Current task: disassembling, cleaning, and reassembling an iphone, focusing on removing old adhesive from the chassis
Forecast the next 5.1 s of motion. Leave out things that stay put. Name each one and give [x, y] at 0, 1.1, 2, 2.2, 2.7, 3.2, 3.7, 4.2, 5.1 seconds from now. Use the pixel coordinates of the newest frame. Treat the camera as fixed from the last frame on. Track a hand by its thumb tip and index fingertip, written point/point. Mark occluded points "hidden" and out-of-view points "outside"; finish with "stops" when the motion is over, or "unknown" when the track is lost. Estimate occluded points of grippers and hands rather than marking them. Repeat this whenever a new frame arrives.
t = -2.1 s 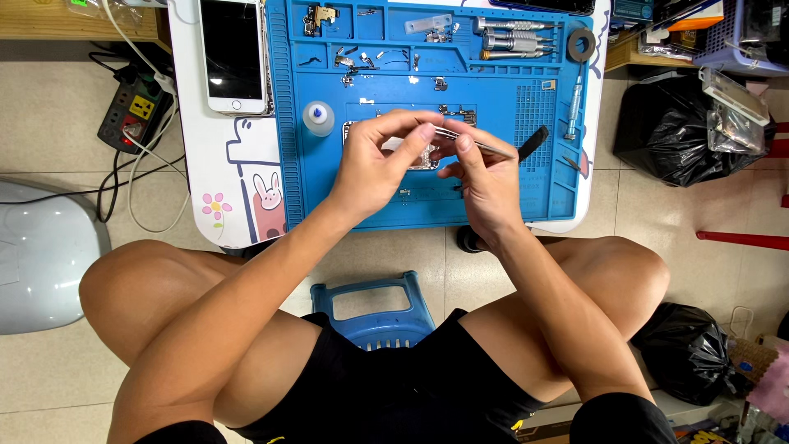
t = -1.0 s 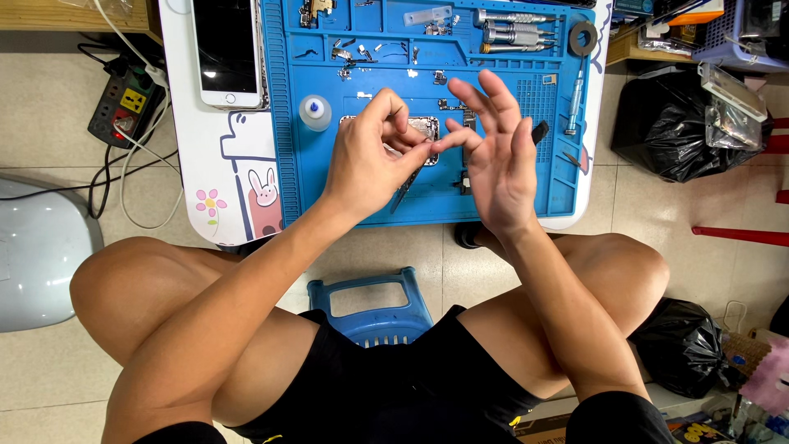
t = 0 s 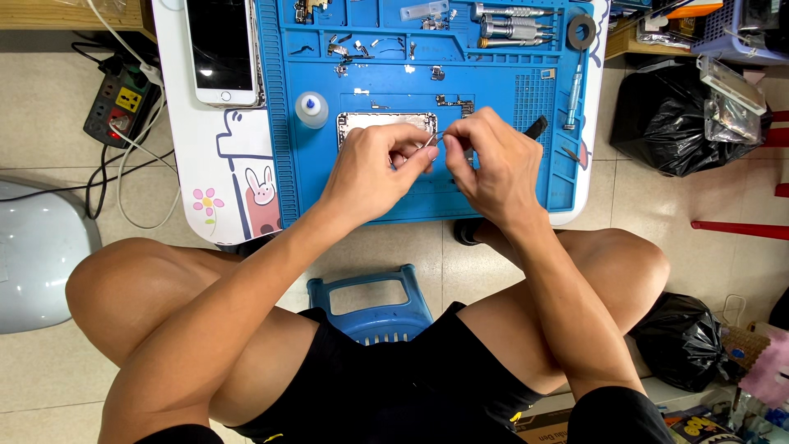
curved metal tweezers: [407, 160] [398, 149] [399, 152] [398, 153] [396, 149] [397, 152] [397, 153] [421, 148] [465, 139]
left hand: [428, 151]/[434, 149] [426, 131]/[426, 135] [431, 135]/[430, 135] [433, 138]/[428, 138] [431, 133]/[435, 133] [433, 138]/[431, 137] [436, 137]/[439, 133] [446, 149]/[470, 125] [425, 129]/[431, 123]
right hand: [448, 132]/[449, 137] [443, 140]/[435, 134] [444, 143]/[436, 139] [444, 146]/[435, 140] [446, 144]/[437, 136] [443, 148]/[434, 139] [446, 146]/[436, 139] [434, 160]/[432, 159] [446, 134]/[437, 122]

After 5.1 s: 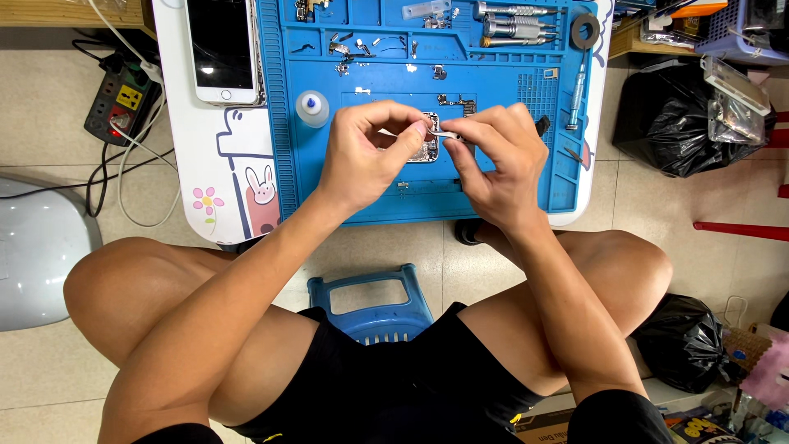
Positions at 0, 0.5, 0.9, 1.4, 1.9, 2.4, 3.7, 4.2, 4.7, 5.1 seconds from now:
curved metal tweezers: [466, 138] [455, 153] [467, 147] [459, 162] [469, 151] [452, 157] [467, 150] [454, 165] [446, 162] [440, 161]
left hand: [426, 129]/[431, 123] [422, 132]/[425, 145] [421, 133]/[429, 146] [424, 147]/[420, 162] [422, 131]/[433, 136] [420, 141]/[418, 150] [438, 152]/[446, 147] [421, 131]/[431, 128] [423, 131]/[429, 130] [418, 130]/[423, 129]
right hand: [447, 134]/[437, 121] [456, 149]/[446, 140] [456, 144]/[444, 137] [453, 154]/[445, 149] [460, 148]/[452, 140] [460, 146]/[448, 143] [457, 150]/[451, 139] [440, 153]/[437, 137] [441, 156]/[436, 140] [438, 158]/[431, 142]

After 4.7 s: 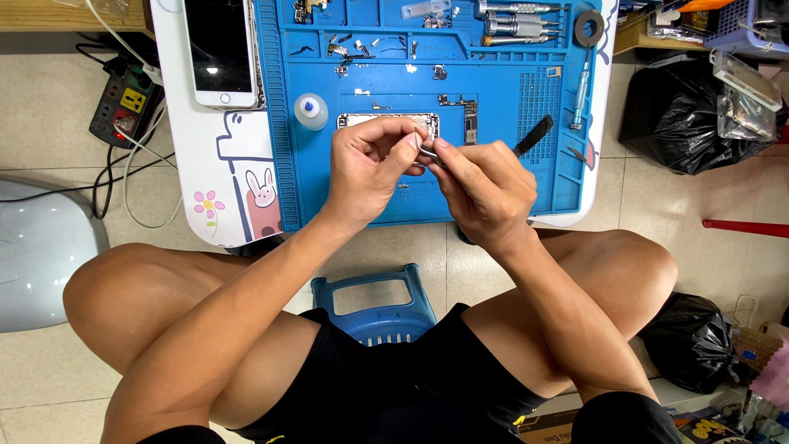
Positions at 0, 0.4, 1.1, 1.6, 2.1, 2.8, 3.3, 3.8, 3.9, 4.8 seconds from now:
curved metal tweezers: [445, 166] [440, 166] [449, 166] [478, 151] [470, 143] [461, 155] [600, 110] [598, 153] [594, 152] [554, 150]
flat black plastic scraper: [534, 136] [534, 136] [534, 136] [534, 136] [534, 136] [534, 136] [534, 136] [534, 136] [534, 136] [534, 115]
left hand: [422, 135]/[427, 134] [416, 134]/[422, 132] [402, 110]/[414, 109] [422, 126]/[433, 112] [416, 124]/[425, 111] [410, 109]/[427, 112] [412, 111]/[411, 154] [425, 146]/[399, 169] [410, 137]/[415, 146] [414, 154]/[389, 149]
right hand: [440, 160]/[434, 144] [436, 162]/[429, 146] [441, 158]/[437, 142] [463, 142]/[455, 123] [479, 133]/[453, 125] [469, 135]/[437, 139] [583, 99]/[587, 91] [574, 141]/[582, 132] [558, 132]/[560, 121] [528, 150]/[528, 127]

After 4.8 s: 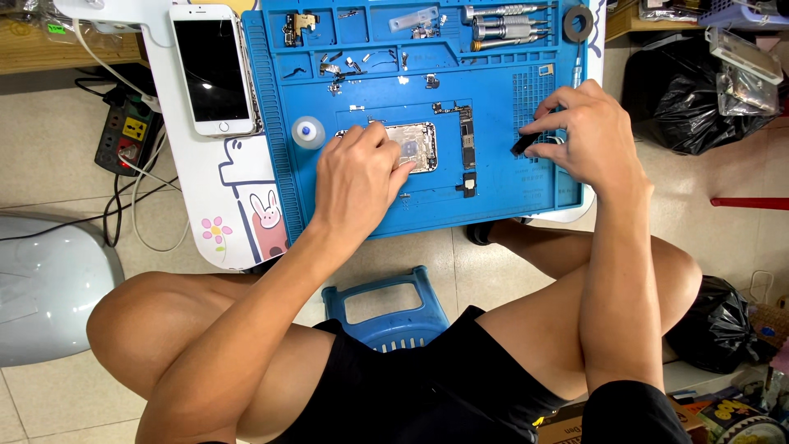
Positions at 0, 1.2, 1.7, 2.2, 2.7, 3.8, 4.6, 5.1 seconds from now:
flat black plastic scraper: [525, 141] [506, 130] [429, 142] [404, 137] [393, 137] [393, 145] [401, 119] [402, 118]
left hand: [412, 167]/[388, 164] [396, 180]/[401, 119] [387, 176]/[396, 133] [387, 172]/[396, 132] [380, 165]/[396, 134] [379, 166]/[396, 133] [387, 163]/[396, 127] [387, 165]/[397, 126]
right hand: [526, 152]/[524, 129] [515, 127]/[523, 125] [440, 139]/[430, 132] [427, 146]/[420, 138] [424, 141]/[418, 140] [422, 136]/[419, 138] [419, 120]/[423, 125] [417, 121]/[416, 124]

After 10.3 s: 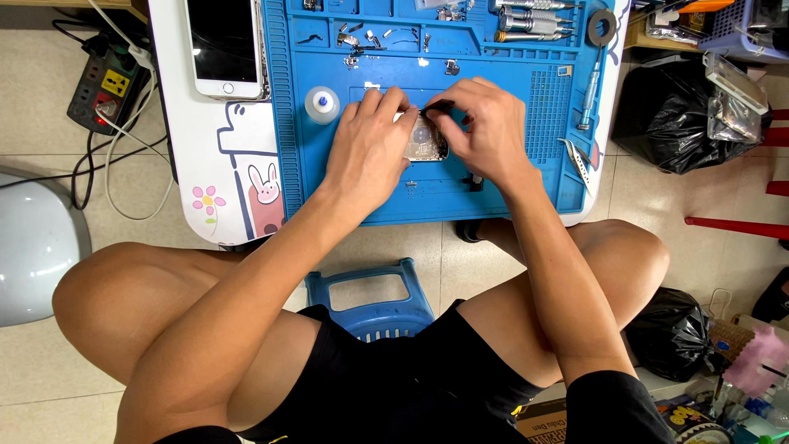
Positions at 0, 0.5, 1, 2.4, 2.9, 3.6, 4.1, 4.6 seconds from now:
flat black plastic scraper: [439, 107] [441, 105] [440, 105] [437, 113] [439, 111] [439, 113] [438, 113] [462, 89]
right hand: [434, 109]/[428, 108] [434, 109]/[430, 108] [437, 108]/[430, 104] [435, 108]/[429, 108] [440, 110]/[428, 108] [444, 113]/[430, 113] [440, 111]/[428, 110] [449, 95]/[447, 96]

